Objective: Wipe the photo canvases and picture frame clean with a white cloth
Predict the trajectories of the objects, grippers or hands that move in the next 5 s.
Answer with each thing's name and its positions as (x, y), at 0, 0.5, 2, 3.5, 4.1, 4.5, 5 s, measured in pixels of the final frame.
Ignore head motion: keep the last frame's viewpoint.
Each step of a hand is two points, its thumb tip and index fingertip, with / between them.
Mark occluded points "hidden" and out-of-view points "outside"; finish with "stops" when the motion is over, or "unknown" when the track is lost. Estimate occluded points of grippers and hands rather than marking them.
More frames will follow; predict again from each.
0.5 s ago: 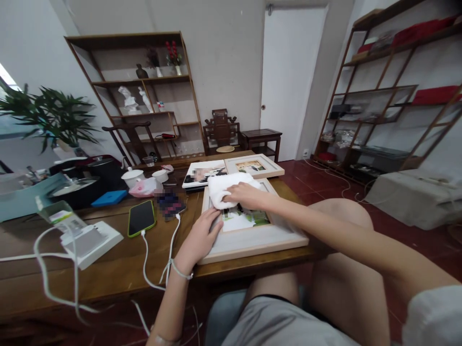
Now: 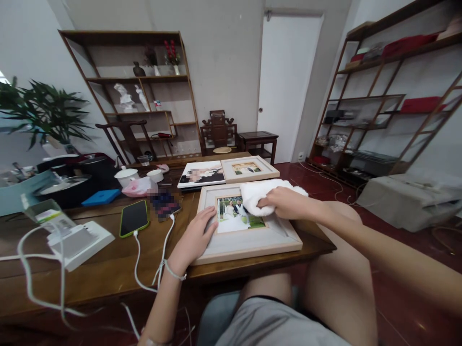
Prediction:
white fluffy cloth: (269, 195) (263, 203) (267, 211) (260, 200) (264, 212) (259, 203) (255, 197)
right hand: (279, 207)/(261, 212) (273, 220)/(250, 215) (280, 227)/(259, 232) (265, 219)/(246, 214) (275, 233)/(254, 234) (265, 223)/(245, 219) (257, 214)/(240, 213)

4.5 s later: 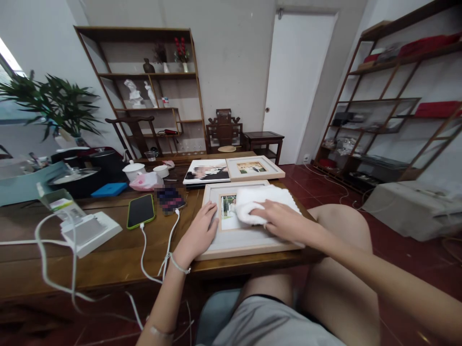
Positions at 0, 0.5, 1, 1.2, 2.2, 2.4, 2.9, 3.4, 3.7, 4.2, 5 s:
white fluffy cloth: (264, 203) (260, 197) (251, 213) (252, 185) (246, 192) (241, 187) (256, 239) (240, 185) (234, 215) (286, 210) (223, 187)
left hand: (218, 218)/(220, 207) (218, 217)/(220, 207) (217, 218)/(220, 208) (218, 218)/(220, 208) (216, 218)/(220, 207) (216, 217)/(221, 207) (215, 217)/(220, 208) (216, 210)/(213, 194) (213, 208)/(212, 193) (223, 219)/(225, 210) (223, 219)/(224, 211)
right hand: (269, 222)/(250, 218) (261, 213)/(244, 211) (262, 231)/(239, 227) (253, 199)/(238, 195) (248, 208)/(230, 204) (242, 202)/(224, 200) (263, 265)/(236, 264) (238, 198)/(222, 195) (238, 234)/(221, 241) (303, 222)/(283, 226) (227, 196)/(211, 197)

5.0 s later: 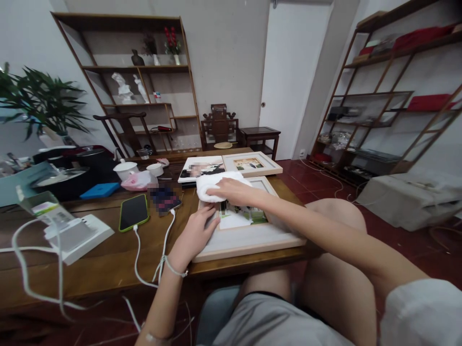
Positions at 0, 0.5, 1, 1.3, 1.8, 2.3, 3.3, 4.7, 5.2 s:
white fluffy cloth: (219, 185) (264, 179) (279, 216) (287, 150) (269, 196) (260, 194) (258, 188) (251, 199) (255, 193)
right hand: (224, 194)/(208, 196) (268, 185)/(251, 181) (303, 219)/(272, 219) (297, 169)/(276, 164) (273, 212)/(253, 210) (268, 212)/(250, 202) (266, 205)/(244, 200) (259, 218)/(237, 216) (261, 211)/(242, 204)

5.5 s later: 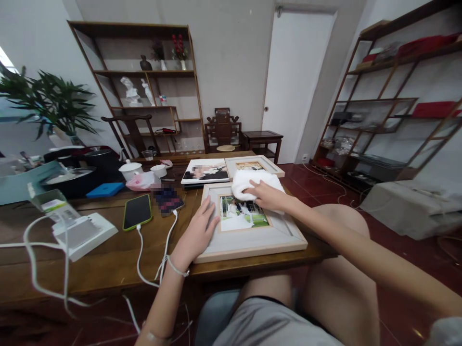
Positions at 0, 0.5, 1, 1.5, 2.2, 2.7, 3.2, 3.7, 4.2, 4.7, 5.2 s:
white fluffy cloth: (255, 185) (259, 230) (254, 182) (269, 241) (235, 207) (279, 211) (237, 163) (253, 183) (276, 167) (269, 199) (263, 189)
left hand: (219, 216)/(217, 204) (218, 217)/(217, 207) (215, 217)/(216, 206) (215, 216)/(216, 206) (213, 207)/(212, 192) (216, 213)/(216, 203) (218, 215)/(219, 206) stops
right hand: (258, 199)/(242, 195) (277, 255)/(248, 252) (253, 195)/(240, 190) (286, 264)/(259, 270) (233, 229)/(216, 230) (297, 223)/(278, 231) (238, 180)/(227, 182) (256, 193)/(245, 197) (279, 182)/(266, 184) (277, 213)/(260, 215) (275, 202)/(260, 199)

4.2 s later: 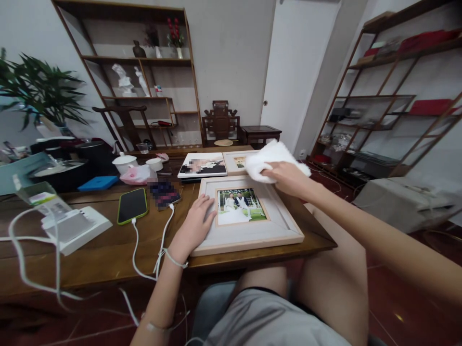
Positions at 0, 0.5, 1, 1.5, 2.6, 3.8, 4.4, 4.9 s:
white fluffy cloth: (274, 161) (267, 194) (261, 184) (272, 201) (263, 207) (261, 225) (245, 182) (257, 220)
right hand: (277, 176)/(264, 178) (275, 208)/(258, 209) (273, 197)/(257, 193) (278, 217)/(260, 219) (260, 228)/(248, 227) (274, 250)/(249, 251) (243, 198)/(228, 193) (268, 244)/(243, 241)

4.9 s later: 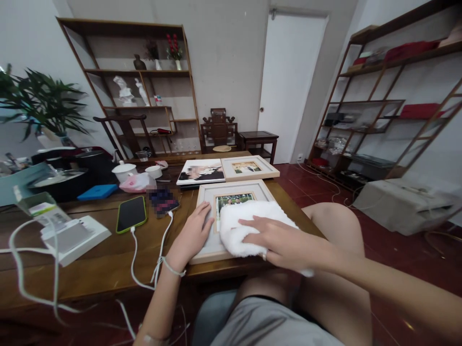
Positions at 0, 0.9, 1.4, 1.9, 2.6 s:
white fluffy cloth: (254, 226) (251, 233) (242, 186) (233, 217) (272, 159)
left hand: (212, 218)/(215, 207) (209, 216)/(213, 206) (211, 212)/(211, 196) (208, 209)/(209, 196) (214, 214)/(218, 209)
right hand: (266, 250)/(241, 248) (260, 255)/(237, 261) (237, 198)/(221, 191) (238, 239)/(222, 249) (273, 161)/(264, 152)

